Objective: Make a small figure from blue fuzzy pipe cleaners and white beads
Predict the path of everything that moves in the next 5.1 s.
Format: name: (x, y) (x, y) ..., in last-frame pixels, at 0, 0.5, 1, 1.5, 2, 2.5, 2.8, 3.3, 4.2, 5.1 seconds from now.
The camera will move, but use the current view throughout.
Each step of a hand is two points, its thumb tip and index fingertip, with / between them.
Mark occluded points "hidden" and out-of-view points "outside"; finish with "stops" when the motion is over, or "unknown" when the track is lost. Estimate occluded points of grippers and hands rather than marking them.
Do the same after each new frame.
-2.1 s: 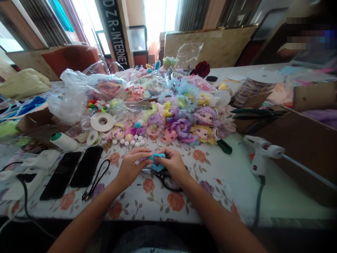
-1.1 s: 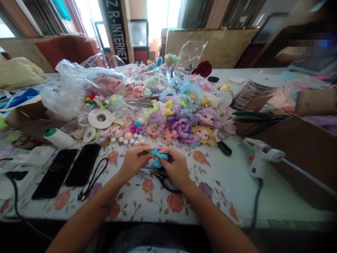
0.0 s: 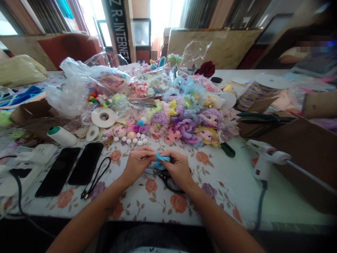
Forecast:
blue fuzzy pipe cleaner with white bead: (161, 160) (160, 158) (161, 156) (161, 159) (161, 161) (159, 159) (160, 161) (158, 158) (154, 151) (156, 152)
left hand: (157, 157)/(159, 154) (157, 158)/(159, 154) (155, 155)/(157, 151) (157, 158)/(159, 154) (157, 158)/(159, 156) (156, 156)/(157, 151) (157, 157)/(157, 155) (151, 148)/(155, 146) (143, 141)/(144, 138) (148, 150)/(148, 144)
right hand: (158, 158)/(159, 157) (158, 158)/(162, 157) (161, 157)/(161, 155) (161, 159)/(161, 158) (159, 161)/(158, 159) (162, 162)/(156, 160) (161, 163)/(156, 160) (162, 161)/(155, 159) (158, 160)/(157, 151) (165, 154)/(164, 147)

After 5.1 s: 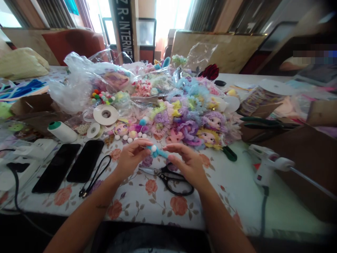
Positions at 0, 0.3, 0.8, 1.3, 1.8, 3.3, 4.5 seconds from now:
blue fuzzy pipe cleaner with white bead: (159, 153) (157, 159) (161, 160) (160, 162) (159, 163) (149, 153) (162, 169)
left hand: (151, 149)/(151, 144) (157, 160)/(157, 153) (159, 162)/(168, 155) (158, 158)/(161, 153) (160, 159)/(162, 152) (140, 138)/(139, 133) (143, 144)/(143, 143)
right hand: (168, 155)/(167, 148) (159, 159)/(159, 156) (160, 158)/(164, 158) (161, 157)/(164, 158) (162, 154)/(161, 157) (153, 167)/(151, 161) (250, 167)/(267, 173)

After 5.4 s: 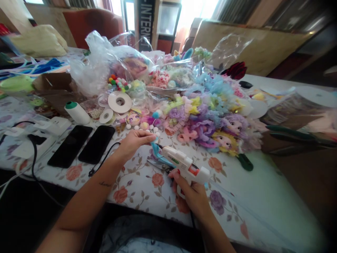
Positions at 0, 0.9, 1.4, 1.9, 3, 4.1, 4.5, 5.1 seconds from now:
right hand: (174, 170)/(173, 176) (174, 169)/(174, 179) (174, 170)/(174, 181) stops

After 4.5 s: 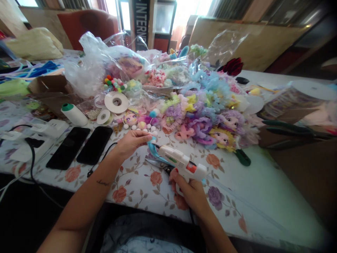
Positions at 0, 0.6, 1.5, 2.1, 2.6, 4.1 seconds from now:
blue fuzzy pipe cleaner with white bead: (155, 154) (155, 154) (156, 154) (156, 154) (156, 155) (164, 163)
white hot glue gun: (182, 163) (186, 163) (186, 164) (187, 164) (184, 165) (297, 173)
right hand: (171, 169)/(172, 180) (173, 168)/(174, 179) (173, 169)/(173, 180) (173, 168)/(174, 179) (173, 170)/(172, 180) (276, 168)/(272, 174)

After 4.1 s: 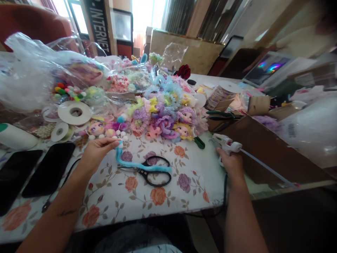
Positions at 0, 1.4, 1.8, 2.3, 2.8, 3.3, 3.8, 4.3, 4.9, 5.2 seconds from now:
blue fuzzy pipe cleaner with white bead: (136, 165) (126, 151) (123, 150) (123, 151) (125, 151) (129, 154) (131, 153) (129, 151) stops
white hot glue gun: (227, 145) (220, 146) stops
left hand: (120, 142)/(119, 140) (118, 139)/(119, 137) (121, 140)/(122, 139) (123, 142)/(123, 142) (124, 144)/(126, 141) (124, 145)/(127, 143) (126, 146)/(128, 144) (127, 148)/(129, 143) stops
right hand: (219, 145)/(218, 150) (123, 150)/(122, 147) (125, 149)/(124, 149) (125, 151)/(124, 151) (126, 153)/(126, 153) (127, 152)/(129, 153) (130, 150)/(130, 154) (131, 151)/(131, 155) (132, 149)/(131, 151) (132, 149)/(131, 151)

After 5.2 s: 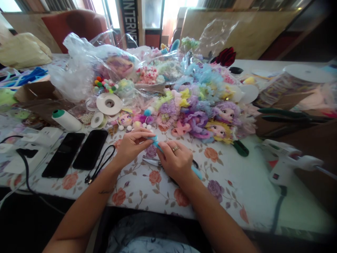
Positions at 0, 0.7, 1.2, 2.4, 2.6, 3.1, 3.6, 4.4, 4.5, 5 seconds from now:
left hand: (154, 141)/(157, 135) (153, 142)/(157, 138) (156, 141)/(154, 140) (154, 143)/(156, 142) (154, 143)/(156, 140) (155, 143)/(157, 138) (155, 141)/(155, 140) stops
right hand: (160, 145)/(158, 147) (159, 144)/(158, 146) (158, 145)/(156, 151) (157, 144)/(160, 148) (159, 144)/(161, 149) (162, 144)/(161, 152) (159, 146)/(160, 153) (157, 146)/(159, 152) (157, 146)/(158, 152) (159, 145)/(158, 149)

